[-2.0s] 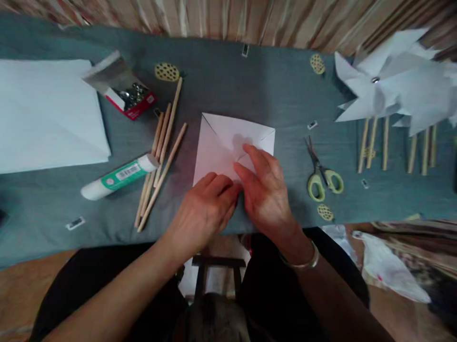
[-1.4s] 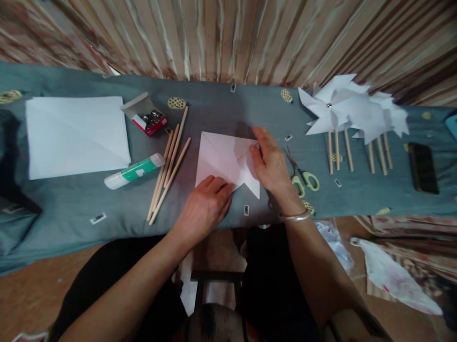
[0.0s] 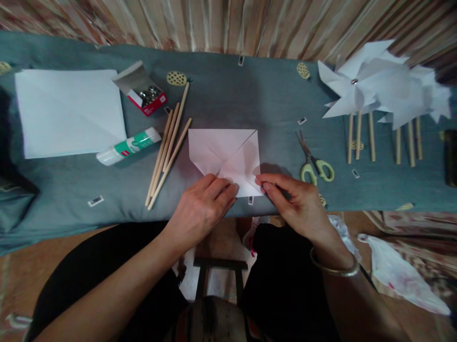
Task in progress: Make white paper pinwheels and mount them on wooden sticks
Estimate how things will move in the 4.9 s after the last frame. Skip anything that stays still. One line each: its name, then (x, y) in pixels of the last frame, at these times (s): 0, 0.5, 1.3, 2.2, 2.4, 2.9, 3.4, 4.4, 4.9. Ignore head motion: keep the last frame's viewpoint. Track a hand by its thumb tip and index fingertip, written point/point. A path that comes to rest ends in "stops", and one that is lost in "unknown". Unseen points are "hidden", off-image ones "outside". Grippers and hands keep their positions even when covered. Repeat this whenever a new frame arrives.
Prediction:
right hand: (266, 185)/(253, 180) (248, 180)/(244, 178) (246, 179)/(243, 178) (236, 172)/(235, 175) (236, 172)/(234, 174) (235, 171)/(233, 174) (233, 172)/(229, 173) (231, 172)/(215, 166) (238, 173)/(219, 167)

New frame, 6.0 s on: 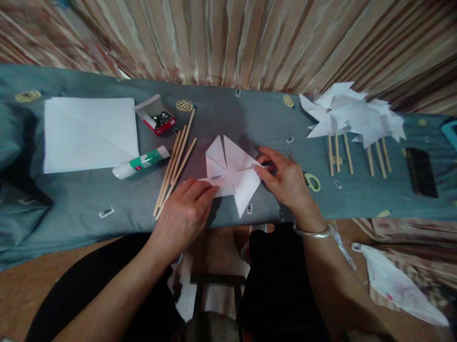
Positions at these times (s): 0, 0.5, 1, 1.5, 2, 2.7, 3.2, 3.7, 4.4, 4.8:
left hand: (212, 198)/(219, 189) (235, 216)/(238, 204) (229, 214)/(234, 204) (226, 209)/(227, 199) (225, 203)/(228, 197) (223, 204)/(230, 195) (224, 200)/(227, 193) stops
right hand: (258, 167)/(257, 149) (269, 196)/(269, 196) (265, 186)/(263, 169) (260, 193)/(244, 185) (248, 195)/(238, 186) (234, 184)/(232, 187) (233, 182)/(233, 187) (233, 183)/(233, 187) (233, 183)/(224, 178) (232, 185)/(222, 177)

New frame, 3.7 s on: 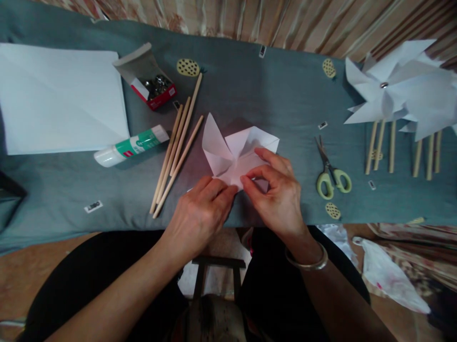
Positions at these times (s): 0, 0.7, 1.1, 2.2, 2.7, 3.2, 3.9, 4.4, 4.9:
white paper pinwheel sheet: (236, 163) (235, 163) (234, 163) (238, 162) (242, 167) (254, 189) stops
left hand: (235, 198)/(237, 190) (235, 198)/(237, 190) (234, 198)/(238, 190) (232, 198)/(238, 187) (217, 190)/(228, 175) (257, 234)/(259, 218) (250, 229)/(259, 218) (252, 232)/(260, 220) (253, 232)/(260, 219)
right hand: (246, 177)/(245, 182) (246, 178)/(236, 170) (245, 180)/(233, 169) (277, 153)/(276, 124) (281, 159)/(281, 136) (288, 204)/(291, 185) (277, 212)/(270, 209) (266, 203)/(261, 199) (264, 203)/(260, 198)

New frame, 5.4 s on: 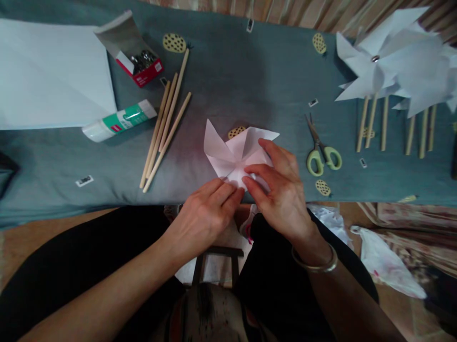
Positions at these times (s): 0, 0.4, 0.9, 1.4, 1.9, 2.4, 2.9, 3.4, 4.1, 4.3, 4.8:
left hand: (239, 202)/(243, 192) (240, 203)/(244, 193) (241, 204)/(246, 195) (242, 203)/(244, 194) (243, 202)/(244, 196) (242, 202)/(243, 195) (240, 202)/(243, 195) (242, 198)/(245, 184) (184, 163)/(197, 157) (191, 175)/(200, 158) (224, 170)/(197, 129)
right hand: (249, 177)/(245, 175) (250, 176)/(242, 174) (250, 176)/(244, 174) (250, 176)/(243, 174) (247, 176)/(242, 173) (245, 177)/(238, 171) (246, 176)/(236, 169) (256, 173)/(235, 170) (253, 177)/(235, 168) (254, 176)/(235, 168) (251, 189)/(234, 166)

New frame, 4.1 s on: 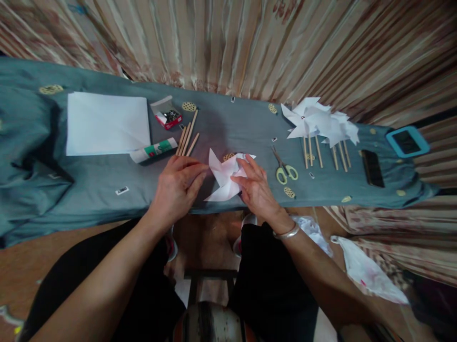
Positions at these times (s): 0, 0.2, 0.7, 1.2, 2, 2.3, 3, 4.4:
left hand: (204, 172)/(208, 170) (204, 182)/(208, 173) (226, 177)/(204, 155) (225, 168)/(208, 155) (227, 161)/(233, 160) (235, 178)/(232, 162) (234, 176)/(228, 168) (243, 180)/(237, 173)
right hand: (243, 186)/(230, 181) (244, 185)/(230, 181) (242, 194)/(230, 179) (242, 186)/(231, 180) (231, 201)/(235, 175) (225, 211)/(233, 177) (217, 216)/(225, 179) (240, 180)/(244, 168)

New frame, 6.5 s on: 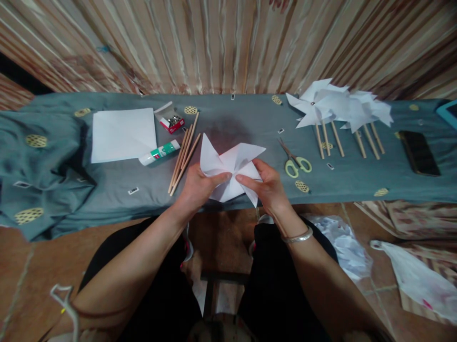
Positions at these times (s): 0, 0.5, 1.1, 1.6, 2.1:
white paper pinwheel sheet: (233, 175) (233, 177) (224, 164) (215, 157) (78, 112)
left hand: (235, 175)/(227, 168) (236, 176)/(227, 167) (226, 164)/(218, 157) (216, 160)/(208, 151) (76, 113)/(71, 113)
right hand: (234, 176)/(239, 165) (232, 178)/(239, 167) (272, 148)/(255, 152) unknown

